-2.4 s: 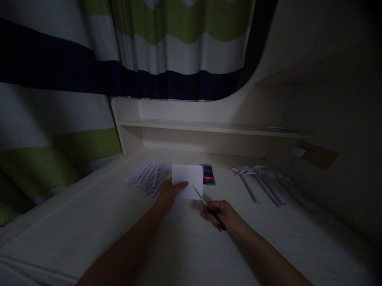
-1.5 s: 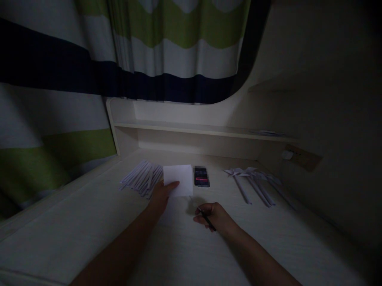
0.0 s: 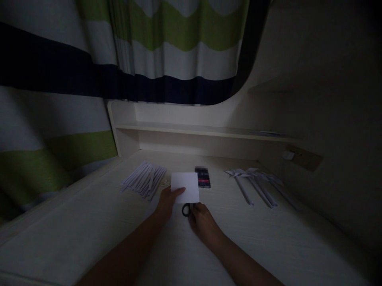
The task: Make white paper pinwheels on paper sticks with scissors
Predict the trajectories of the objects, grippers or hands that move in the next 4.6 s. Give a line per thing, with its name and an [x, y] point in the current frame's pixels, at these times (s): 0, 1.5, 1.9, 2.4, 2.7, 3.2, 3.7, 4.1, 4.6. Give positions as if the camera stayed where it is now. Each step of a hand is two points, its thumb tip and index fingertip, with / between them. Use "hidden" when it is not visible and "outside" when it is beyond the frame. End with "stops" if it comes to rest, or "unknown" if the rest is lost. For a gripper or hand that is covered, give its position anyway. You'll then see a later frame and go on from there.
white paper square (pinwheel head): [185, 188] [194, 199] [194, 199] [198, 202] [200, 204] [200, 203] [201, 204] [200, 203] [198, 201]
left hand: [185, 189]/[185, 185] [195, 193]/[198, 197] [198, 200]/[199, 195] [198, 202]/[198, 201] [200, 205]/[200, 203] [200, 206]/[201, 205] [201, 207]/[201, 205] [201, 204]/[201, 204] [198, 202]/[199, 203]
right hand: [192, 214]/[189, 213] [207, 206]/[201, 199] [207, 207]/[200, 199] [205, 198]/[206, 200] [203, 203]/[210, 206] [203, 202]/[209, 205] [204, 201]/[206, 203] [204, 199]/[203, 200] [207, 197]/[201, 199]

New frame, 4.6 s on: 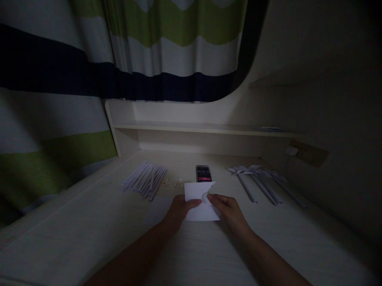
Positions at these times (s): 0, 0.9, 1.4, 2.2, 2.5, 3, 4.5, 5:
white paper square (pinwheel head): [201, 201] [204, 206] [203, 212] [194, 196] [195, 197] stops
left hand: [201, 201]/[202, 202] [202, 206]/[204, 205] [203, 214]/[205, 205] [193, 192]/[189, 185] [195, 194]/[193, 188] [196, 196]/[195, 192] [199, 198]/[198, 193] [198, 198]/[197, 193]
right hand: [209, 197]/[204, 198] [205, 204]/[206, 205] [204, 210]/[204, 209] [211, 199]/[210, 197] [206, 207]/[202, 196] [204, 209]/[199, 196] [208, 207]/[201, 199] [206, 207]/[200, 198]

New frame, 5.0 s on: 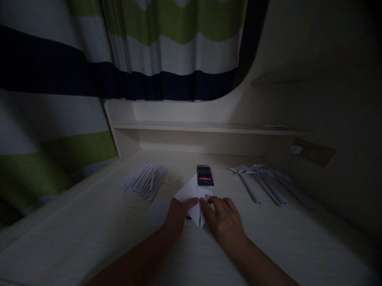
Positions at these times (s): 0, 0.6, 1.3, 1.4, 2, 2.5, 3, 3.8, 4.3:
white paper square (pinwheel head): [198, 200] [196, 199] [202, 202] [202, 202] [203, 211] [203, 214] [201, 209] [201, 211] [195, 198]
left hand: [199, 199]/[198, 193] [197, 196]/[195, 190] [203, 201]/[202, 200] [204, 201]/[202, 199] [201, 201]/[195, 187] [203, 211]/[199, 193] [203, 204]/[196, 193] [203, 206]/[198, 195] [193, 193]/[185, 185]
right hand: [207, 209]/[201, 199] [208, 207]/[203, 200] [207, 203]/[208, 205] [206, 203]/[207, 205] [206, 207]/[206, 208] [204, 210]/[204, 210] [208, 202]/[204, 197] [207, 203]/[202, 197] [217, 193]/[214, 196]

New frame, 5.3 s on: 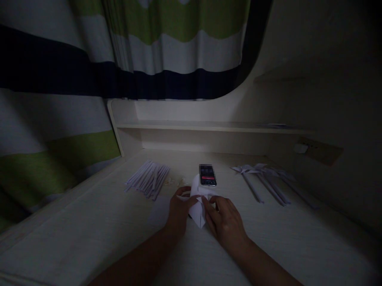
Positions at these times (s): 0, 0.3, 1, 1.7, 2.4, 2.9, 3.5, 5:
white paper square (pinwheel head): [200, 201] [202, 201] [202, 202] [202, 202] [206, 203] [207, 205] [210, 220] [205, 199]
left hand: [200, 196]/[192, 189] [201, 197]/[194, 190] [203, 199]/[196, 193] [204, 199]/[196, 192] [205, 200]/[197, 191] [207, 202]/[197, 190] [203, 206]/[198, 185] [201, 200]/[196, 188]
right hand: [207, 210]/[202, 197] [212, 211]/[205, 200] [209, 209]/[204, 203] [207, 210]/[203, 203] [208, 202]/[207, 203] [209, 203]/[209, 207] [209, 216]/[210, 217] [228, 187]/[225, 186]

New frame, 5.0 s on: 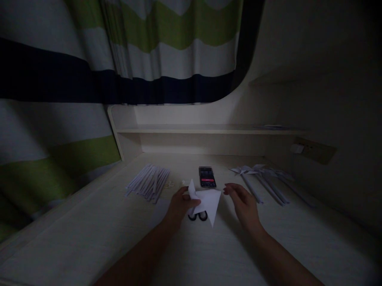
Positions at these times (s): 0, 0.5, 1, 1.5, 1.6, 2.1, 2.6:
right hand: [226, 189]/[223, 188] [215, 203]/[211, 198] [211, 210]/[204, 202] stops

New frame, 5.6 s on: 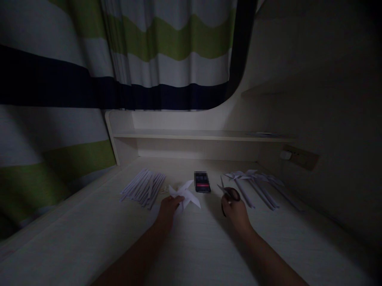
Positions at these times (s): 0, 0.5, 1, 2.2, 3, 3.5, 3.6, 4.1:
white paper square (pinwheel head): hidden [190, 203] [191, 204] [193, 207] [194, 207] [193, 207] [193, 206] [195, 210]
black-handled scissors: [227, 195] [221, 205] [216, 212] [214, 231] [216, 232] [215, 218] [215, 220] [216, 234]
right hand: [223, 197]/[222, 192] [209, 204]/[208, 210] [204, 210]/[202, 214] [204, 220]/[200, 220] [205, 223]/[203, 224] [203, 212]/[205, 223] [202, 213]/[205, 224] [205, 225]/[206, 229]

